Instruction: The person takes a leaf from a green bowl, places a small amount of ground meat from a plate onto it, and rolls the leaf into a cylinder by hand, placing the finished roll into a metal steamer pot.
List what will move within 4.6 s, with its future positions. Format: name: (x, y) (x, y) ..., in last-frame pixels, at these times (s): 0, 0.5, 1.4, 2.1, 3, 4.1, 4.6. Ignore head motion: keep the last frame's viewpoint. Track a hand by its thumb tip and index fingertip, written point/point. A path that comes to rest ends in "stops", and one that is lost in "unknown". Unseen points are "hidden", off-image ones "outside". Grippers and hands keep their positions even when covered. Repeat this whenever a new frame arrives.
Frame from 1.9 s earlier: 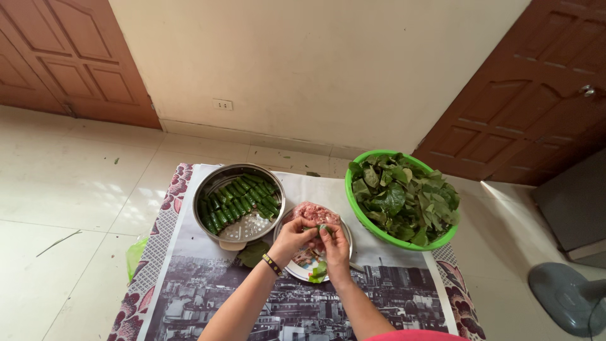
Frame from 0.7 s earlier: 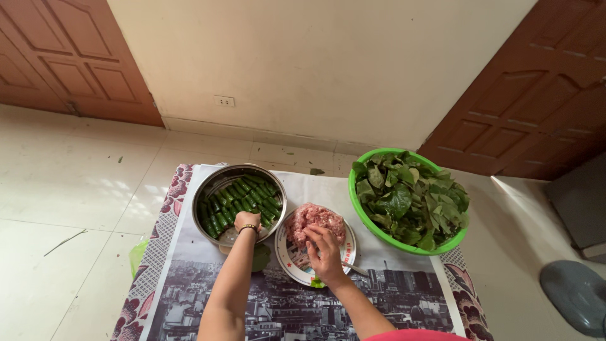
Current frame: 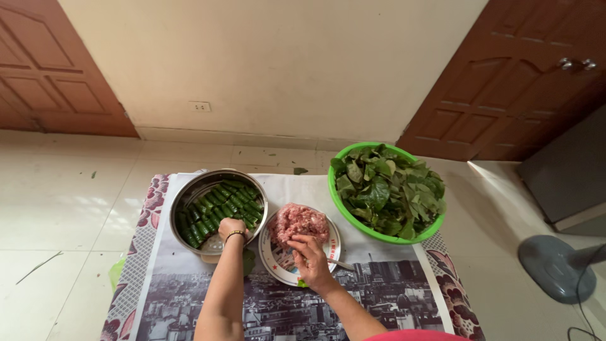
dark green wrapping leaf: hidden hidden (364, 197) (314, 239) (294, 239) (299, 241) (266, 253)
metal spoon: (339, 263) (339, 263) (339, 263) (339, 263) (339, 263) (339, 263) (314, 254)
left hand: (238, 221)/(240, 226) (240, 219)/(237, 223) (342, 217)/(347, 218) (305, 235)/(313, 229) (294, 236)/(301, 235) (299, 239)/(301, 234) (266, 250)/(265, 245)
right hand: (294, 252)/(289, 242) (338, 226)/(335, 219) (375, 205)/(376, 206) (329, 231)/(325, 220) (306, 250)/(303, 228) (311, 231)/(313, 227) (327, 264)/(319, 245)

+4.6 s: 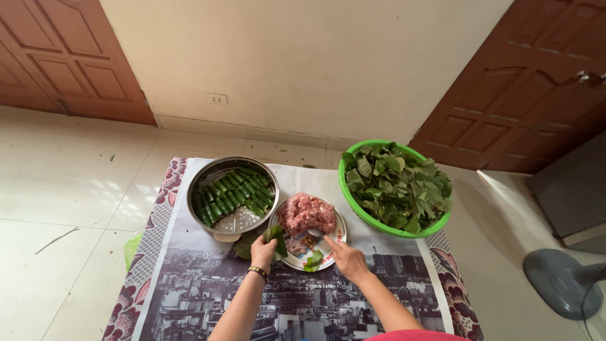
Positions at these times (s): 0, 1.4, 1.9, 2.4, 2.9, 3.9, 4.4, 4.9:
dark green wrapping leaf: (276, 240) (280, 238) (299, 248) (303, 244) (296, 242) (305, 241) (288, 236) (279, 233)
metal spoon: (325, 238) (341, 246) stops
small lump of ground meat: hidden (296, 249) (299, 230) (301, 226) (295, 225) (304, 223) (291, 221) (279, 218)
left hand: (276, 236)/(275, 232) (282, 236)/(282, 232) (301, 239)/(303, 231) (303, 235)/(306, 229) (299, 226)/(299, 225) (303, 225)/(309, 225) (285, 220)/(292, 222) (269, 216)/(280, 218)
right hand: (334, 253)/(327, 235) (301, 244)/(294, 234) (300, 233)/(299, 225) (309, 231)/(309, 223) (322, 214)/(319, 208) (310, 229)/(309, 215) (328, 220)/(328, 218) (306, 250)/(312, 244)

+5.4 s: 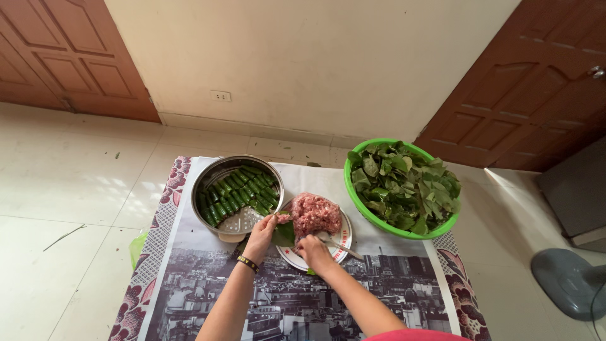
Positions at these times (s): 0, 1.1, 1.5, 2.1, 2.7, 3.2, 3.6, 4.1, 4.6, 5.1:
dark green wrapping leaf: (283, 233) (288, 230) (289, 229) (304, 237) (303, 239) (314, 218) (313, 219) (313, 221) (303, 224) (254, 209)
small lump of ground meat: (283, 218) (288, 215) (290, 215) (302, 221) hidden hidden hidden hidden hidden hidden
left hand: (276, 216)/(286, 216) (282, 213)/(290, 215) (282, 214)/(291, 215) (301, 226)/(305, 217) (301, 223)/(302, 216) (310, 230)/(307, 220) (309, 222)/(305, 224) (309, 223)/(308, 223) (302, 223)/(301, 223) (258, 206)/(256, 205)
right hand: (300, 250)/(302, 247) (317, 245)/(318, 242) (309, 252)/(310, 250) (304, 221)/(306, 214) (311, 229)/(305, 221) (313, 224)/(307, 221) (315, 224)/(311, 219) (317, 223)/(313, 221) (313, 229)/(310, 226) (287, 233)/(284, 222)

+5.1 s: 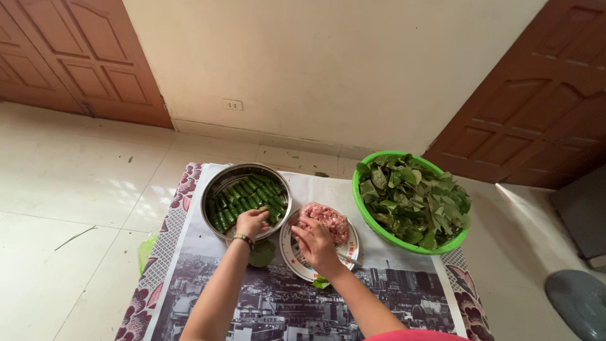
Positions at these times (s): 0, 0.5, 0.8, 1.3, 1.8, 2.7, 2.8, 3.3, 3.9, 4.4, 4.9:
broad light green leaf: hidden hidden hidden hidden hidden (359, 218) (356, 221) (341, 234) (343, 239) (341, 242) (334, 239)
left hand: (268, 211)/(266, 210) (260, 213)/(253, 217) (261, 215)/(253, 216) (265, 217)/(252, 214) (266, 223)/(256, 218) (354, 220)/(352, 217) (352, 226)/(351, 224) (333, 228)/(330, 220) (333, 232)/(333, 225) (332, 229)/(333, 218) (322, 229)/(328, 228)
right hand: (297, 239)/(294, 229) (313, 244)/(307, 231) (313, 247)/(308, 236) (318, 251)/(312, 241) (350, 211)/(348, 206) (367, 217)/(369, 206) (360, 222)/(364, 209) (347, 234)/(353, 212) (358, 238)/(363, 208) (348, 240)/(342, 230) (348, 247)/(344, 226)

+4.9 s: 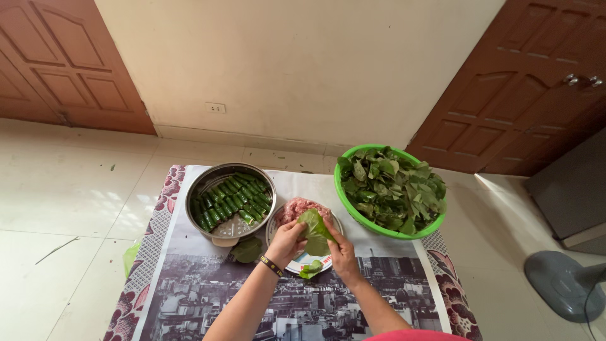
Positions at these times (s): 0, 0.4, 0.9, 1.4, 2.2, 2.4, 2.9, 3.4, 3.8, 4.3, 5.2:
broad light green leaf: (315, 232) (319, 233) (318, 236) (321, 231) (337, 224) (331, 229) (312, 228) (293, 240) (289, 243) (290, 235) (288, 246)
torn leaf piece: hidden hidden hidden hidden (312, 236) (308, 242) (308, 268) stops
left hand: (304, 223)/(310, 223) (305, 222)/(312, 224) (313, 230)/(315, 226) (315, 222)/(315, 220) (307, 232)/(305, 226) (307, 243)/(299, 237) (291, 234)/(290, 227) (292, 232)/(295, 234) (285, 226)/(290, 231) (287, 224)/(290, 225) (286, 235)/(288, 238)
right hand: (328, 238)/(324, 219) (327, 232)/(323, 223) (321, 233)/(320, 229) (321, 226)/(324, 220) (343, 220)/(339, 217) (337, 224)/(334, 221) (319, 229)/(315, 221) (300, 231)/(298, 226) (304, 234)/(290, 227) (304, 224)/(301, 221) (346, 256)/(340, 240)

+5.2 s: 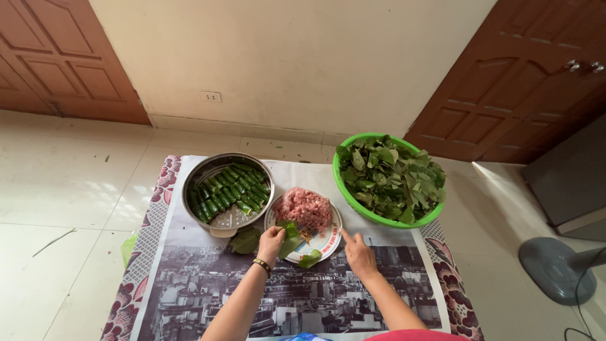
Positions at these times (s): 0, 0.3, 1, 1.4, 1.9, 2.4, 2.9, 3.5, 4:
broad light green leaf: (288, 238) (289, 235) (287, 229) (286, 228) (297, 236) (299, 232) stops
metal spoon: (339, 227) (338, 228) (328, 232) (344, 246) stops
small lump of ground meat: hidden hidden (305, 238) (301, 239) (297, 218) (302, 215) (305, 218) (303, 214) (298, 212)
left hand: (285, 227)/(287, 230) (284, 224)/(286, 226) (281, 220)/(284, 222) (280, 219)/(282, 220) (295, 221)/(298, 219) (294, 217)/(301, 212) (299, 216)/(305, 215) (302, 217)/(304, 211) (300, 217)/(303, 205)
right hand: (346, 247)/(339, 231) (345, 246)/(339, 232) (340, 247)/(334, 236) (299, 240)/(307, 232) (297, 218)/(297, 215) (301, 220)/(303, 208) (309, 216)/(308, 213) (312, 218)/(312, 207) (312, 229)/(305, 213)

